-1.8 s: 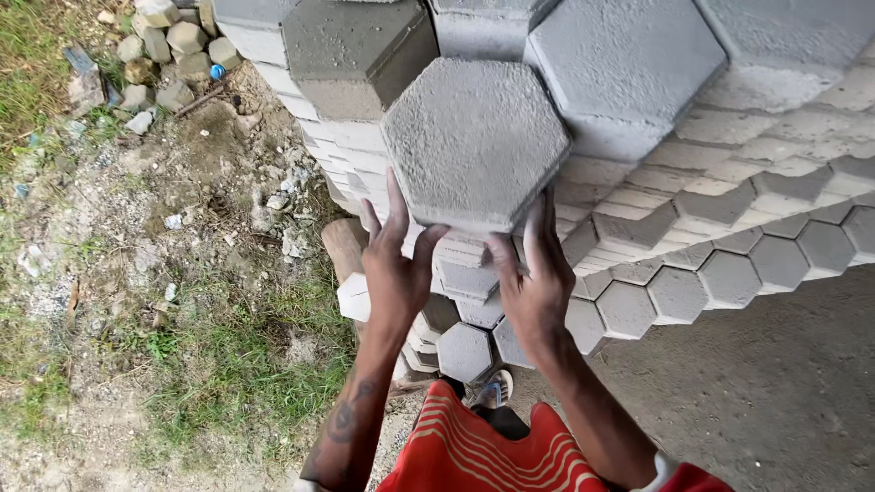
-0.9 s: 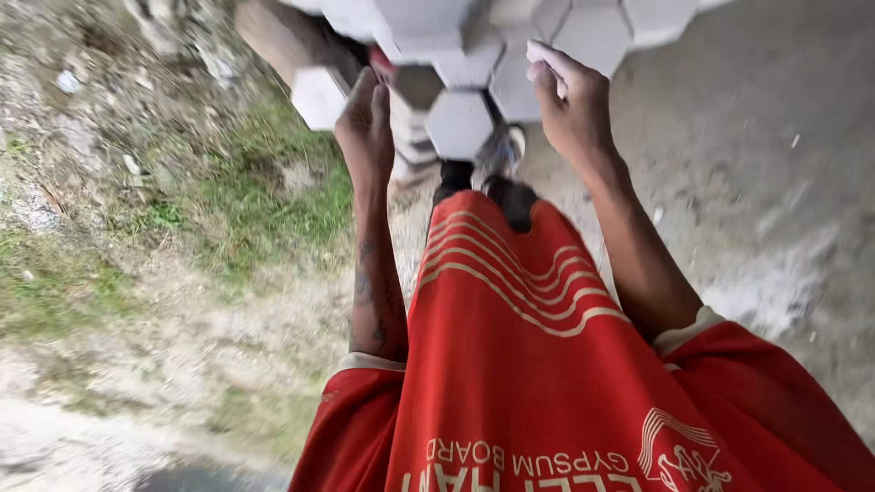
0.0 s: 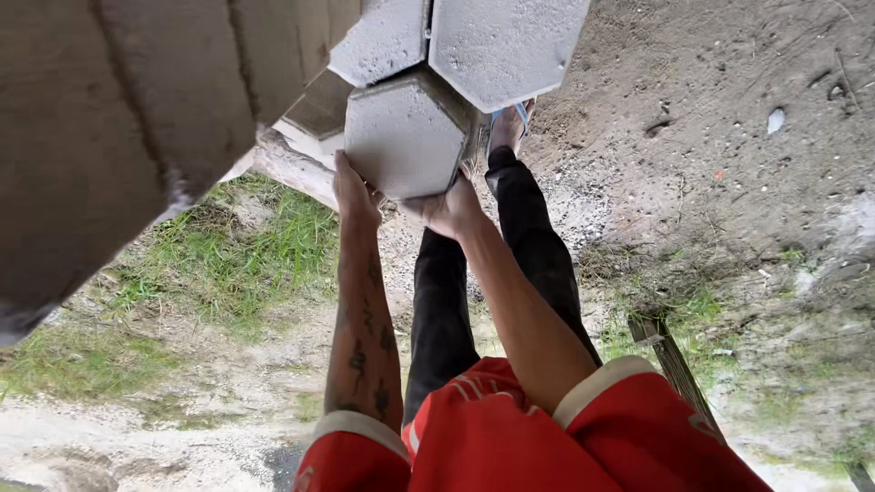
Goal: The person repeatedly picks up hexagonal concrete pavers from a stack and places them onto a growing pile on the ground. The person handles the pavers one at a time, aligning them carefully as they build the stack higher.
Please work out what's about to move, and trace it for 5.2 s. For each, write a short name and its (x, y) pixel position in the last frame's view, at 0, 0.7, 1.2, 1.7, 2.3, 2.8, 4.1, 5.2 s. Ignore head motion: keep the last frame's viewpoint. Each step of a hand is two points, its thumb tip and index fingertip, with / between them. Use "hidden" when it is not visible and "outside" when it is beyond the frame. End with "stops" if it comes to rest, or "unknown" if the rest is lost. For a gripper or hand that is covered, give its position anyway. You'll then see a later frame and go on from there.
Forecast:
gray hexagonal concrete paver: (403, 141) (414, 136) (417, 115) (417, 115) (417, 115) (417, 115) hidden hidden
left hand: (337, 149)/(349, 159) (358, 150)/(380, 156) (369, 175)/(373, 177) (399, 169)/(400, 166) (396, 191)/(395, 185) (406, 238)/(405, 236) (371, 458)/(380, 440) (485, 175)/(484, 180)
right hand: (442, 151)/(417, 159) (467, 129)/(441, 155) (449, 143)/(445, 151) (448, 157)/(439, 161) (449, 187)/(438, 193) (435, 239)/(437, 243) outside/(433, 481) (550, 155)/(531, 160)

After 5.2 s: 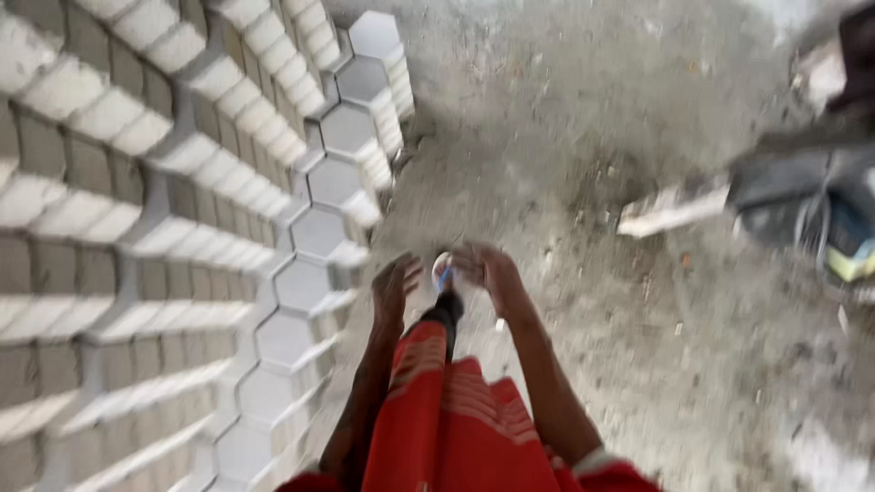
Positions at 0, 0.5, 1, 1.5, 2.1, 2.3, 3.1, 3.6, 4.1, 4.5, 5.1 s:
gray hexagonal concrete paver: hidden hidden hidden outside outside outside outside outside outside outside (352, 23)
left hand: (402, 261)/(411, 257) (423, 24)/(428, 23) outside outside outside outside outside outside outside outside (345, 37)/(340, 42)
right hand: (476, 247)/(463, 242) (503, 12)/(488, 30) outside outside outside outside outside outside outside outside outside/(331, 2)

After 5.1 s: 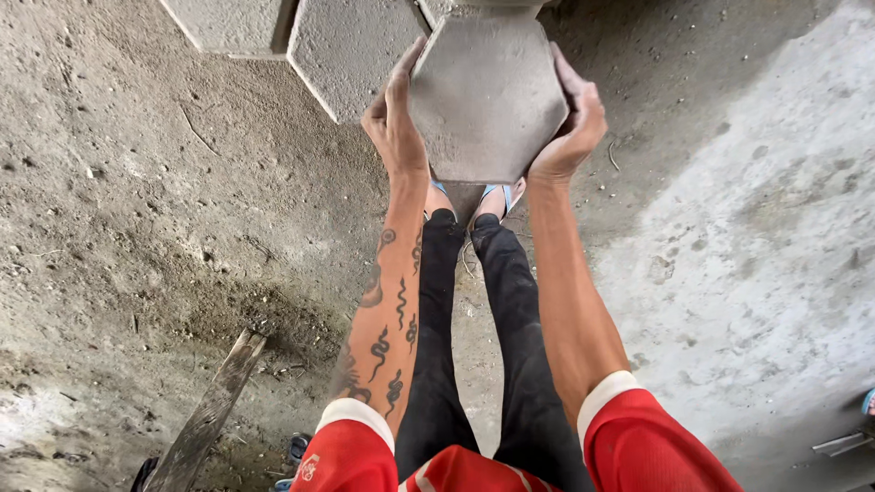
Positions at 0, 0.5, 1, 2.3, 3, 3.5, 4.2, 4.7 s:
gray hexagonal concrete paver: (487, 100) (492, 83) (493, 82) (572, 183) stops
left hand: (397, 74)/(415, 46) (402, 64)/(426, 34) (405, 58)/(428, 30) unknown
right hand: (597, 93)/(558, 49) (604, 66)/(562, 31) (609, 61)/(562, 33) unknown

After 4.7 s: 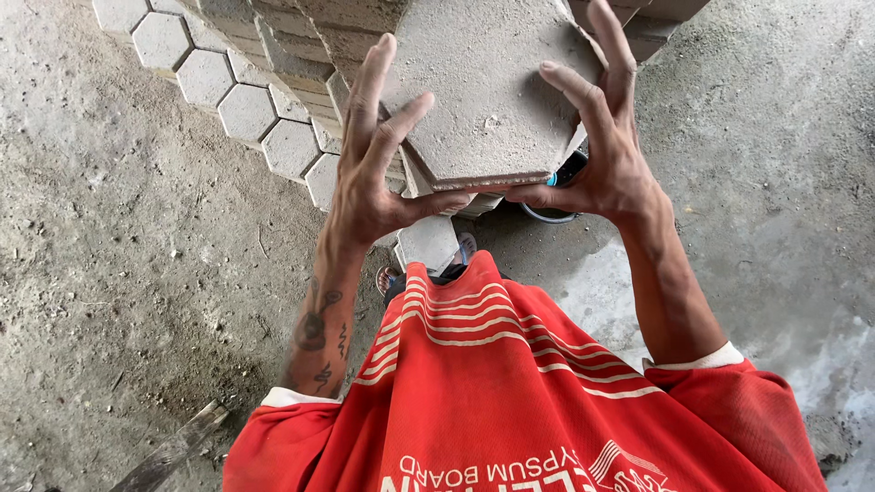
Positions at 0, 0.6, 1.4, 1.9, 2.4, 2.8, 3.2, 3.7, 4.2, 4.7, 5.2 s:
gray hexagonal concrete paver: (489, 85) (489, 90) (485, 96) (490, 94) (478, 148) (406, 285) (410, 303) (425, 251) (427, 241) stops
left hand: (472, 196)/(428, 99) (481, 206)/(458, 115) (481, 200)/(453, 116) (481, 206)/(459, 115) (474, 246)/(446, 183) (393, 373)/(370, 312) (405, 308)/(403, 289) (424, 286)/(422, 259) (413, 275)/(422, 239) (401, 234)/(404, 228) (399, 232)/(389, 228)
right hand: (503, 197)/(543, 70) (502, 200)/(528, 96) (503, 195)/(532, 100) (504, 200)/(532, 98) (488, 247)/(517, 170) (412, 376)/(432, 305) (413, 319)/(428, 294) (421, 280)/(432, 258) (427, 272)/(430, 246) (445, 243)/(454, 237) (446, 243)/(460, 248)

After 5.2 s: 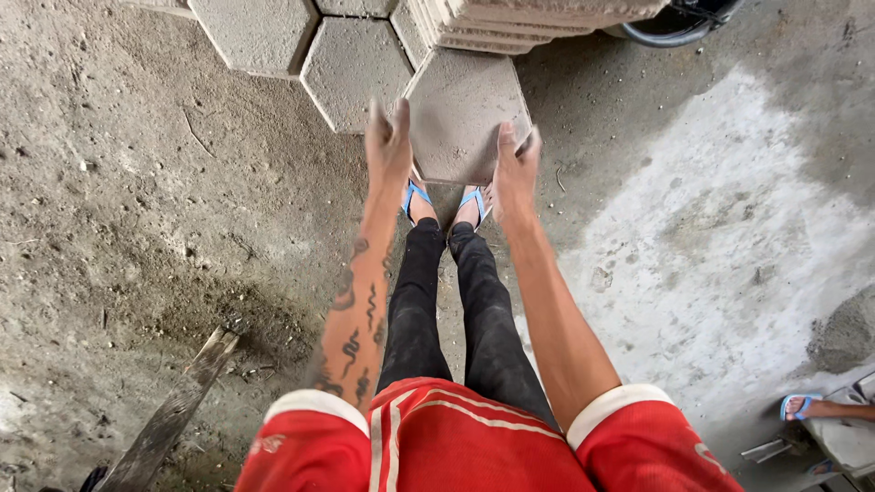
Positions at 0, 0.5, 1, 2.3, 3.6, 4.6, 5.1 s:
left hand: (403, 102)/(377, 94) (415, 134)/(406, 146) (422, 169)/(446, 140) unknown
right hand: (505, 116)/(527, 120) (510, 131)/(509, 148) (495, 182)/(479, 146) unknown

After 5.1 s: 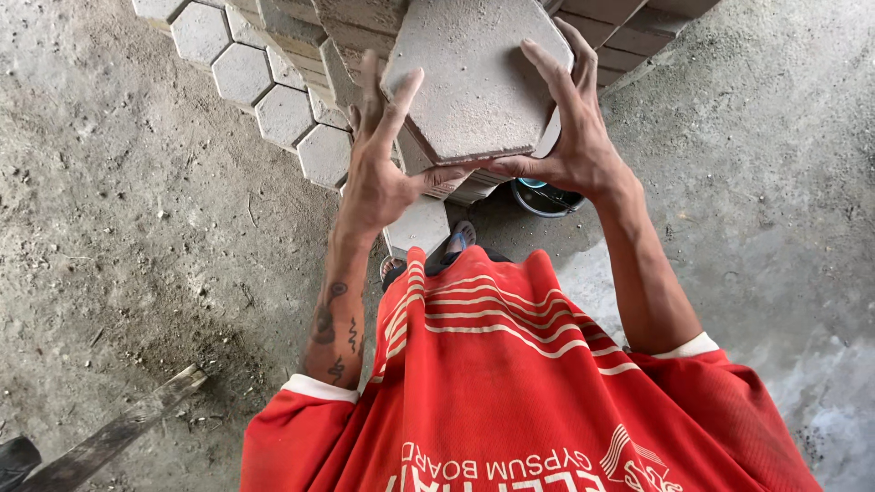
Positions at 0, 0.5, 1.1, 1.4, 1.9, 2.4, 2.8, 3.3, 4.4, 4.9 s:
reddish-gray hexagonal concrete paver: (476, 75) (483, 68) (473, 76) (474, 81) (471, 84) (466, 143) (410, 237) (416, 238) (422, 223) (415, 223)
left hand: (467, 174)/(412, 73) (435, 142)/(395, 52) (413, 92)/(377, 64) (412, 94)/(386, 64) (408, 94)/(400, 70) (399, 141)/(381, 88) (356, 246)/(349, 218) (388, 239)/(381, 222) (391, 229)/(384, 210) (385, 205)/(388, 201)
right hand: (491, 170)/(525, 47) (556, 100)/(588, 20) (523, 70)/(564, 85) (524, 70)/(549, 67) (521, 63)/(552, 87) (515, 140)/(550, 136) (443, 255)/(468, 234) (437, 242)/(449, 238) (444, 235)/(440, 242) (449, 245)/(455, 245)

